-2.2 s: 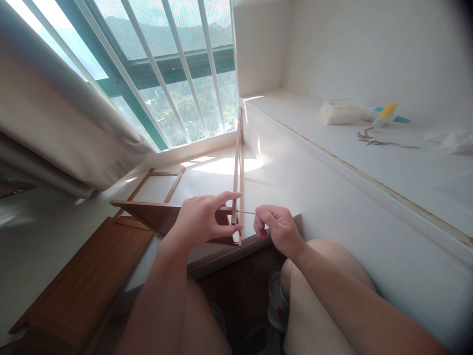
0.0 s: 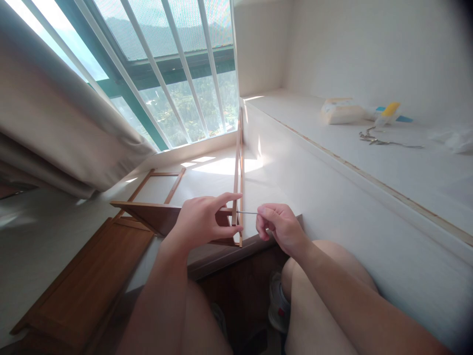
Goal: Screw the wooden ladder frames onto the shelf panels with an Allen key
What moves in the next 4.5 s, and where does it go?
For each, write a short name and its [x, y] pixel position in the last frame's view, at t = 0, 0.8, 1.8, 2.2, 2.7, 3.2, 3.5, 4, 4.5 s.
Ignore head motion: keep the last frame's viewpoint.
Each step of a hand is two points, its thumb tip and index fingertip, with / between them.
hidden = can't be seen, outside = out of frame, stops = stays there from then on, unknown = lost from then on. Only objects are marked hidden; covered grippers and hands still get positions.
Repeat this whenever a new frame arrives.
right hand: [259, 208]/[262, 229] [260, 207]/[262, 228] [262, 200]/[272, 222] [260, 204]/[268, 227] [259, 207]/[268, 231] [260, 205]/[268, 230] [260, 205]/[268, 228] stops

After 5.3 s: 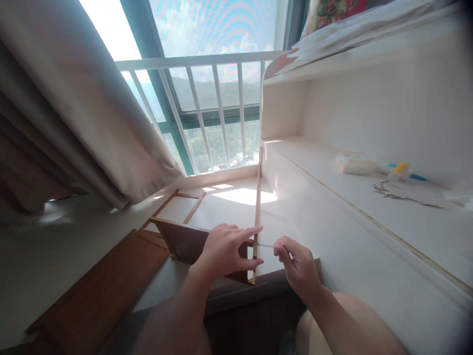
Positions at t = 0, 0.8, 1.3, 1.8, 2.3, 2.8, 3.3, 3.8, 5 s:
right hand: [277, 247]/[279, 259] [278, 242]/[278, 263] [278, 244]/[280, 263] [278, 244]/[280, 263] [279, 240]/[280, 267] [278, 240]/[282, 265] [279, 242]/[285, 268] [277, 246]/[283, 268] [279, 243]/[282, 262]

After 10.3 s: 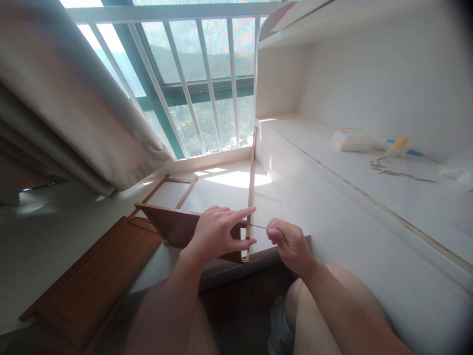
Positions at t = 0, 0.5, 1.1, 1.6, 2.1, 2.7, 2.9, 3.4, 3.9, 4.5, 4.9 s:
right hand: [271, 230]/[274, 243] [271, 227]/[275, 244] [271, 219]/[275, 244] [271, 217]/[275, 244] [273, 219]/[277, 242] [272, 222]/[278, 244] [272, 223]/[278, 244] [271, 226]/[275, 243] [272, 222]/[276, 244] stops

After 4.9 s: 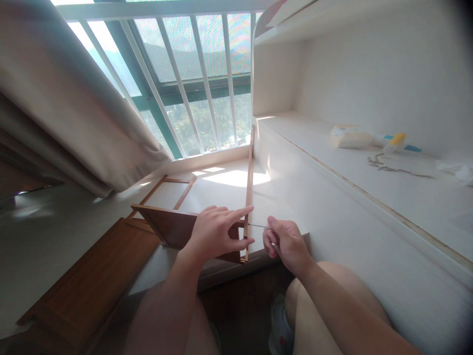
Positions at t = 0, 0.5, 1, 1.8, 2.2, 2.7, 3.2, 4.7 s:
left hand: [253, 240]/[253, 209] [253, 240]/[252, 209] [252, 240]/[252, 209] [253, 240]/[253, 209] [253, 240]/[252, 209] [252, 238]/[254, 212] [246, 226]/[244, 231] [247, 225]/[247, 227]
right hand: [270, 218]/[275, 244] [270, 217]/[276, 244] [273, 214]/[278, 239] [265, 228]/[269, 244] [268, 226]/[271, 243] [269, 225]/[272, 243] [266, 224]/[267, 242] [263, 226]/[267, 238]

